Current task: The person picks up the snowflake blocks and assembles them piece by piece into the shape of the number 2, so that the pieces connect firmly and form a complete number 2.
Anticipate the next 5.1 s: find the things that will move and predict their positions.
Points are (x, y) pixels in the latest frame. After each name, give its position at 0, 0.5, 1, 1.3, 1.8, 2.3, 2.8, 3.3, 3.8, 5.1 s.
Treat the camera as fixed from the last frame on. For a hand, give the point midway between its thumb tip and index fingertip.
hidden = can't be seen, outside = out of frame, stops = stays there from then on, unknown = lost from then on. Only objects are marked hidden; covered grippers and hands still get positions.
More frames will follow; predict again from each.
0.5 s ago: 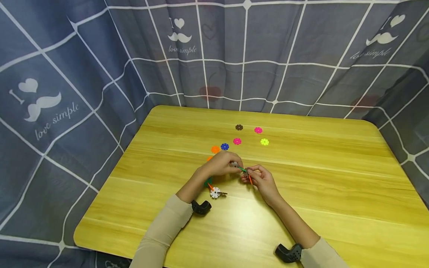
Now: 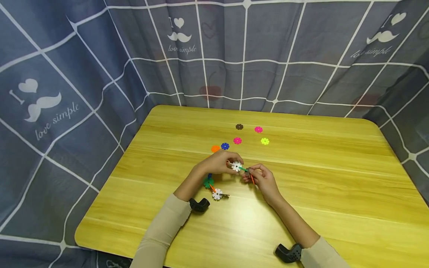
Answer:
multicolored snowflake block chain: (235, 166) (237, 170) (234, 166) (233, 165) (231, 161) (233, 164) (238, 168) (239, 167) (231, 161) (261, 142)
white snowflake block: (217, 194) (223, 200) (224, 200) (221, 198) (223, 196) (224, 199) (230, 202) (235, 204) (231, 196) (244, 169)
brown snowflake block: (225, 196) (231, 201) (232, 202) (229, 201) (231, 198) (233, 200) (239, 202) (243, 203) (240, 195) (251, 174)
right hand: (248, 171) (244, 171) (246, 174) (247, 174) (244, 171) (247, 173) (250, 173) (250, 170) (243, 170) (270, 158)

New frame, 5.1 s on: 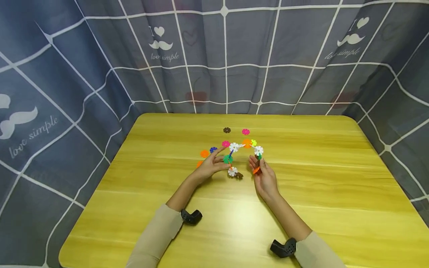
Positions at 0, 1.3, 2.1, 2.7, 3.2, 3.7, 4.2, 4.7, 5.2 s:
multicolored snowflake block chain: (247, 144) (242, 144) (243, 147) (241, 145) (242, 151) (245, 156) (241, 150) (236, 153) (239, 156)
white snowflake block: (233, 171) (225, 170) (225, 170) (228, 170) (228, 173) (228, 175) (219, 193) (239, 179) (258, 166)
left hand: (226, 156) (224, 155) (224, 157) (226, 163) (227, 165) (228, 167) (228, 166) (220, 165) (222, 162)

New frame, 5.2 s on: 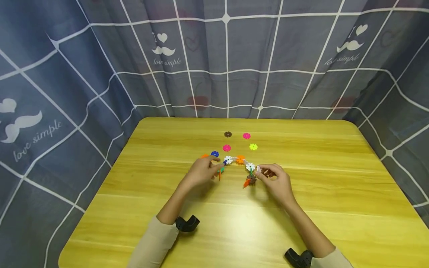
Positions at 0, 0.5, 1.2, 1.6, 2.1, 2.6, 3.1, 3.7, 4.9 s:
white snowflake block: (259, 170) (242, 199) (248, 205) (264, 185) (262, 186) hidden hidden hidden (264, 186)
brown snowflake block: hidden (238, 193) (234, 194) (227, 186) (236, 188) stops
left hand: (223, 166) (235, 202) (231, 201) (229, 189) (236, 188) (236, 188) (235, 187) (234, 188) (229, 203)
right hand: (256, 172) (242, 205) (242, 209) (257, 188) (256, 179) (243, 183) (242, 185) (239, 187) (262, 188)

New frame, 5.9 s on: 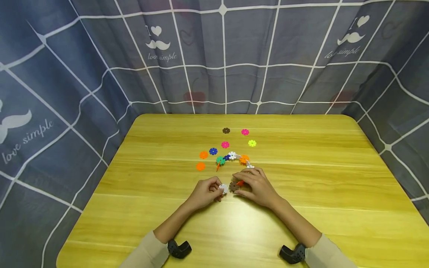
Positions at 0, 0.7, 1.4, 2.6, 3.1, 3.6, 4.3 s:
multicolored snowflake block chain: (245, 159) (245, 160) (246, 161) (241, 162) (239, 162) (236, 161) (230, 156)
white snowflake block: (224, 189) (226, 190) (227, 189) (228, 191) (231, 193) stops
left hand: (222, 193) (225, 192) (225, 192) (227, 195) (227, 191) (207, 159) (211, 158)
right hand: (233, 186) (234, 189) (233, 189) (231, 192) (235, 193) (253, 171) (247, 174)

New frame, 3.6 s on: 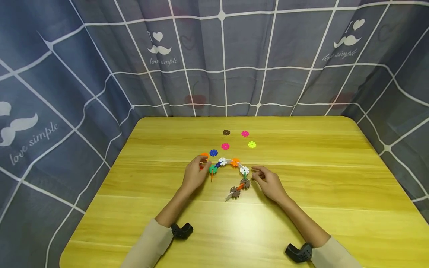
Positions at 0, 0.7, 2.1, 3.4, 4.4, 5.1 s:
multicolored snowflake block chain: (235, 162) (230, 157) (196, 184) (177, 214) (192, 214) (191, 213)
white snowflake block: (229, 197) (229, 196) (233, 176) (196, 176) (214, 177) (215, 179)
brown snowflake block: (235, 192) (233, 191) (227, 174) (190, 179) hidden hidden
orange snowflake block: (202, 166) hidden hidden (198, 167) (221, 176) (221, 178)
left hand: (207, 160) (211, 159) (213, 173) (195, 182) (212, 179) (215, 182)
right hand: (252, 172) (246, 174) (228, 173) (197, 167) (221, 175) (221, 177)

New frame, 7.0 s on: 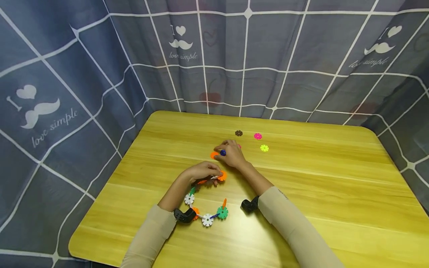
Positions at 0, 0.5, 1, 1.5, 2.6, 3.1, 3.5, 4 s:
multicolored snowflake block chain: (196, 213) (195, 213) (196, 213) (196, 214) (198, 215) (195, 211) (193, 211) (197, 179)
white snowflake block: (214, 177) (214, 178) (215, 178) (215, 178) (218, 180) (218, 180) (218, 182) (231, 166)
brown snowflake block: (209, 182) (209, 183) (209, 182) (209, 182) (212, 184) (217, 177) (221, 170) (225, 163)
orange snowflake block: (222, 176) (222, 176) (222, 176) (222, 176) (226, 180) (226, 182) (226, 185) (237, 170)
orange snowflake block: (214, 155) (214, 156) (217, 155) (232, 155) (234, 178) (234, 181) (232, 182) (244, 173)
left hand: (220, 177) (220, 176) (219, 177) (221, 177) (223, 180) (224, 181) (225, 182) (213, 157)
right hand: (212, 154) (213, 154) (213, 156) (229, 156) (234, 182) (233, 184) (233, 186) (244, 177)

